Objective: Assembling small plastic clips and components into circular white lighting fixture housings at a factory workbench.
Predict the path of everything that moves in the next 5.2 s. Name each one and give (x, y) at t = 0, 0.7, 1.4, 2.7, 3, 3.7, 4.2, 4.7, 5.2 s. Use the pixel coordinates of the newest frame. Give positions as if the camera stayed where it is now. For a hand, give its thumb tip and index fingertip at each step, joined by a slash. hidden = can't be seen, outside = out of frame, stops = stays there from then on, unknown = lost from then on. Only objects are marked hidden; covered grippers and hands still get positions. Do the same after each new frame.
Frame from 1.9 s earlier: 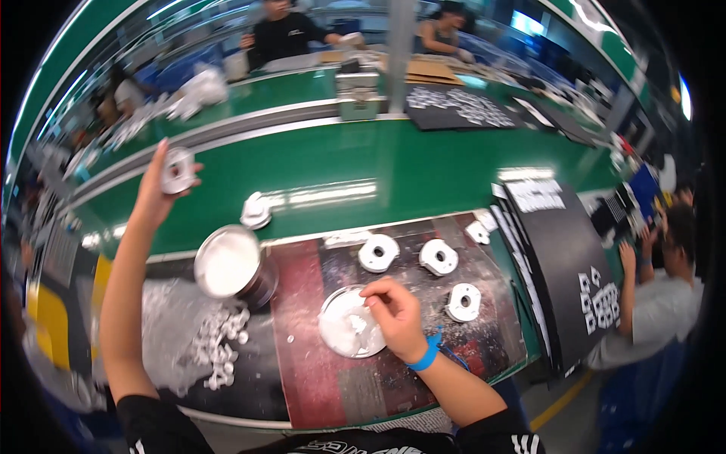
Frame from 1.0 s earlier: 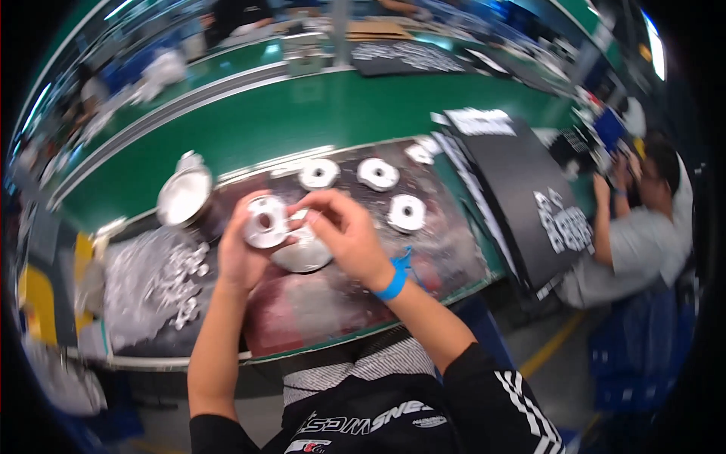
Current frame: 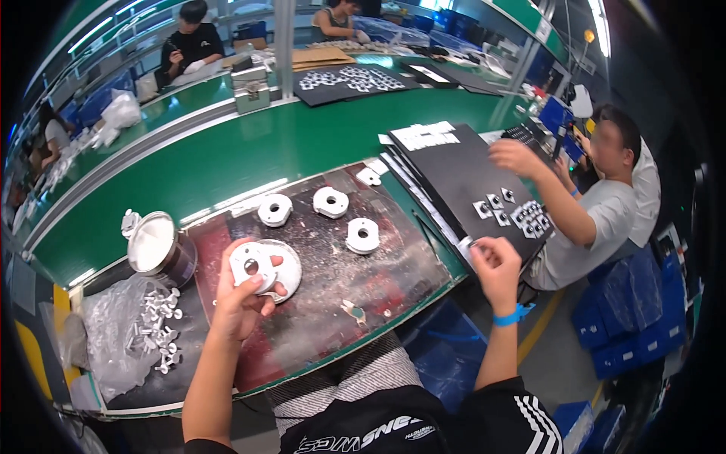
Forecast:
round white plastic housing: (253, 268) (216, 258) (249, 268) (251, 273) (254, 274) (257, 261) (234, 242) (227, 242) (219, 255)
small plate with black cylinder: (467, 246) (245, 258) (265, 247) (252, 265) (254, 267) (256, 257) (235, 237) (226, 237) (216, 251)
white plastic gear pin: hidden hidden hidden hidden hidden hidden hidden (180, 342) (296, 334)
left hand: (259, 276)/(247, 242) (238, 264)/(210, 240) (228, 256)/(240, 245) (225, 257)/(249, 245) (227, 259)/(250, 244) (255, 256)/(249, 237) (235, 240)/(224, 223) (231, 240)/(212, 223) (215, 248)/(210, 232)
right hand: (475, 251)/(478, 246) (262, 273)/(255, 221) (273, 266)/(268, 223) (269, 282)/(250, 268) (270, 279)/(252, 268) (271, 269)/(259, 246) (178, 321)/(167, 313) (194, 331)/(184, 333) (311, 332)/(306, 327)

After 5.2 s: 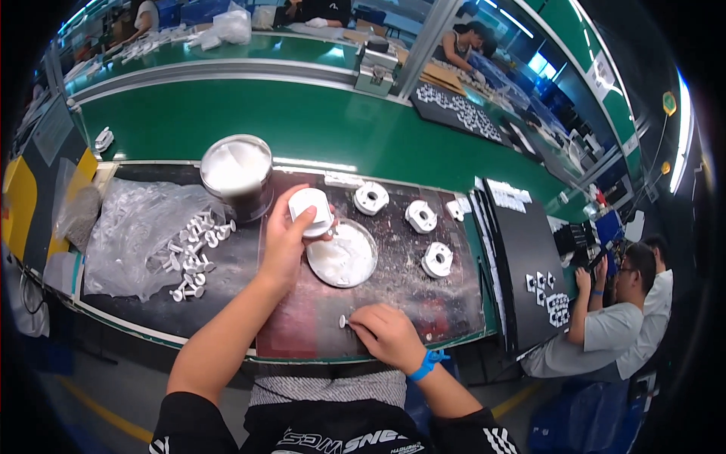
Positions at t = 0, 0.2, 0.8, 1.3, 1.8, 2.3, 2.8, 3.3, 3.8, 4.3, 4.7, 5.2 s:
round white plastic housing: (311, 215) (316, 212) (317, 215) (320, 220) (322, 218) (322, 219) (346, 255) (368, 292) (370, 292) (371, 292) (338, 250) (301, 134)
small plate with black cylinder: (309, 209) (314, 206) (315, 208) (318, 212) (321, 211) (322, 211) (348, 248) (372, 287) (373, 287) (375, 287) (342, 244) (303, 128)
white plastic gear pin: (344, 322) (345, 314) (354, 266) (352, 276) (351, 278) (377, 258) (401, 245) (398, 244) (398, 244) (389, 264) (342, 221) (310, 120)
left hand: (314, 207)/(309, 187) (319, 204)/(315, 185) (316, 203)/(312, 186) (316, 205)/(314, 190) (318, 205)/(314, 189) (318, 205)/(315, 190) (352, 237)/(345, 215) (377, 272)/(377, 257) (375, 269)/(379, 255) (377, 266)/(379, 257) (343, 233)/(342, 210) (324, 126)/(324, 128)
right hand: (359, 327)/(358, 321) (366, 317)/(360, 313) (368, 267)/(364, 260) (366, 275)/(360, 268) (363, 276)/(360, 269) (375, 263)/(374, 241) (397, 254)/(395, 231) (396, 250)/(397, 233) (392, 248)/(395, 231) (391, 264)/(387, 254) (410, 239)/(409, 220) (393, 228)/(393, 219)

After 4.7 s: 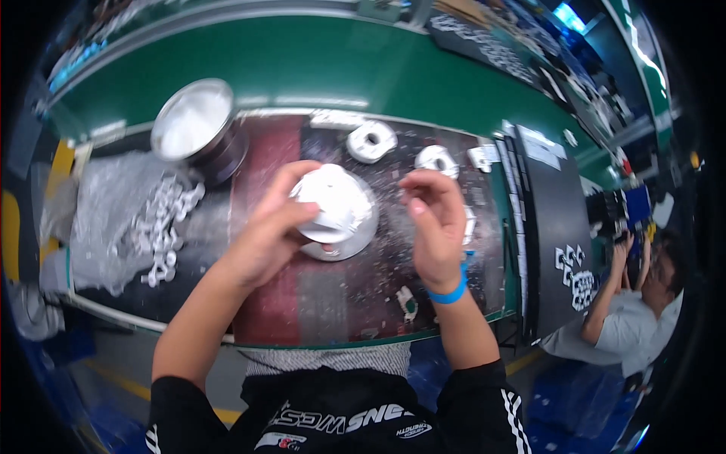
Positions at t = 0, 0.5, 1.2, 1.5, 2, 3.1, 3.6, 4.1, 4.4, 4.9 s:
round white plastic housing: (330, 207) (290, 72) (202, 84) stops
round white plastic housing: (371, 141) (371, 141) (371, 141) (371, 141) (371, 141) (370, 142) (352, 137) (273, 188) (260, 180) (236, 164)
small plate with black cylinder: (334, 200) (292, 65) (201, 78) stops
white plastic gear pin: (331, 173) (299, 55) (206, 70) stops
left hand: (315, 202)/(319, 165) (310, 60)/(312, 62) (321, 74)/(312, 108) (236, 214)/(228, 238) (265, 230)/(247, 251) (373, 159)/(355, 112) (354, 170)/(340, 118) (281, 234)/(282, 133) (266, 222)/(257, 138) (204, 147)/(248, 123)
right hand: (413, 204)/(412, 178) (389, 189)/(389, 177) (400, 192)/(398, 188) (387, 199)/(383, 194) (390, 205)/(384, 200) (399, 194)/(395, 188) (396, 193)/(391, 189) (404, 193)/(398, 188) (401, 197)/(395, 193) (468, 246)/(467, 234)

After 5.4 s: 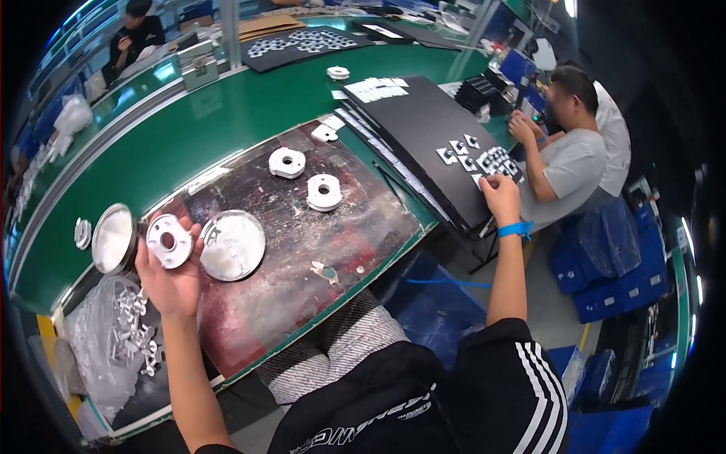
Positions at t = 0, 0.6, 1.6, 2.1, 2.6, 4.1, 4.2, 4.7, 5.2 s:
round white plastic housing: (169, 241) (176, 243) (197, 245) (198, 246) (204, 245) (193, 228) (183, 229) (126, 256) (166, 328)
small plate with black cylinder: (479, 180) (229, 234) (212, 242) (205, 243) (210, 239) (195, 221) (186, 222) (125, 260) (170, 325)
left hand: (140, 241)/(160, 212) (198, 246)/(169, 215) (173, 238)/(188, 218) (176, 240)/(194, 220) (183, 239)/(200, 225) (193, 224)/(188, 214) (183, 225)/(179, 211) (116, 255)/(132, 228) (132, 329)/(188, 309)
right hand: (484, 181)/(491, 181) (242, 237)/(229, 221) (222, 253)/(195, 226) (222, 254)/(200, 240) (222, 250)/(202, 240) (154, 321)/(153, 322) (151, 333)/(150, 330) (209, 302)/(201, 305) (182, 288)/(165, 286)

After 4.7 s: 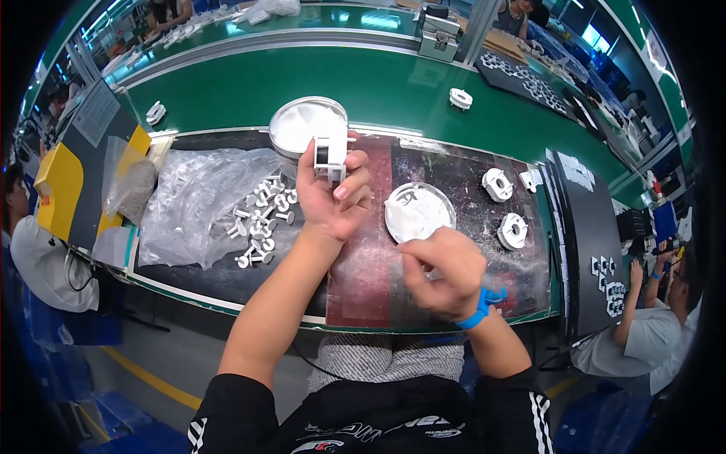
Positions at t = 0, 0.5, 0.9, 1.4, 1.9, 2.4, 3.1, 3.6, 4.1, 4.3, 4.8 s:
round white plastic housing: (334, 153) (372, 258) (391, 304) (339, 210) (331, 165) (347, 172) (346, 172) (347, 174) (349, 175) (351, 175) (343, 171)
small plate with black cylinder: (315, 153) (356, 254) (379, 302) (315, 211) (313, 166) (331, 166) (331, 168) (333, 170) (334, 172) (336, 173) (328, 167)
white plastic gear pin: hidden hidden (285, 201) (331, 206) (395, 215) (395, 213) (396, 211) stops
left hand: (314, 143)/(355, 134) (328, 232)/(403, 256) (378, 294)/(426, 314) (304, 179)/(373, 199) (333, 163)/(359, 143) (330, 162)/(370, 149) (323, 156)/(368, 150) (320, 160)/(365, 153) stops
right hand: (407, 259)/(404, 257) (360, 221)/(343, 207) (304, 216)/(298, 212) (368, 199)/(361, 184) (400, 226)/(386, 216) (400, 225)/(383, 217) (401, 221)/(380, 219) (402, 221)/(382, 219) (402, 220)/(380, 219) stops

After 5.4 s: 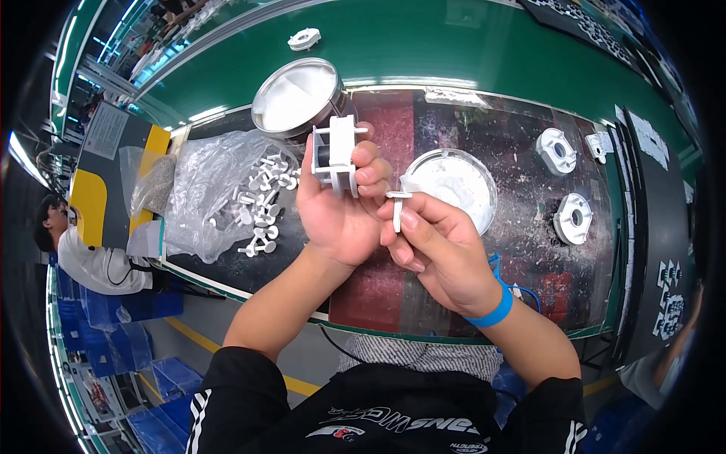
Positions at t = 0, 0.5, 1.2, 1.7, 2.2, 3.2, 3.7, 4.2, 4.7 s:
round white plastic housing: (340, 154) (346, 159) (339, 155) (360, 151) (406, 176) (432, 215) (433, 217) (434, 216) (431, 190)
small plate with black cylinder: (320, 152) (324, 158) (316, 152) (340, 148) (404, 169) (435, 208) (437, 211) (436, 209) (434, 185)
white plastic gear pin: (398, 201) (390, 211) (394, 202) (403, 233) (488, 149) (468, 153) (468, 154) (470, 158) (436, 157)
left hand: (302, 140)/(355, 128) (302, 142)/(360, 128) (305, 142)/(360, 132) (310, 133)/(365, 124) (401, 164)/(412, 143) (443, 207)/(442, 179) (444, 206)/(444, 183) (443, 204)/(444, 183) (428, 189)/(422, 153)
right hand: (404, 215)/(376, 213) (399, 224)/(370, 225) (406, 217)/(375, 213) (410, 241)/(383, 241) (489, 178)/(489, 138) (467, 168)/(477, 140) (471, 170)/(476, 142) (469, 183)/(476, 158) (483, 172)/(470, 147)

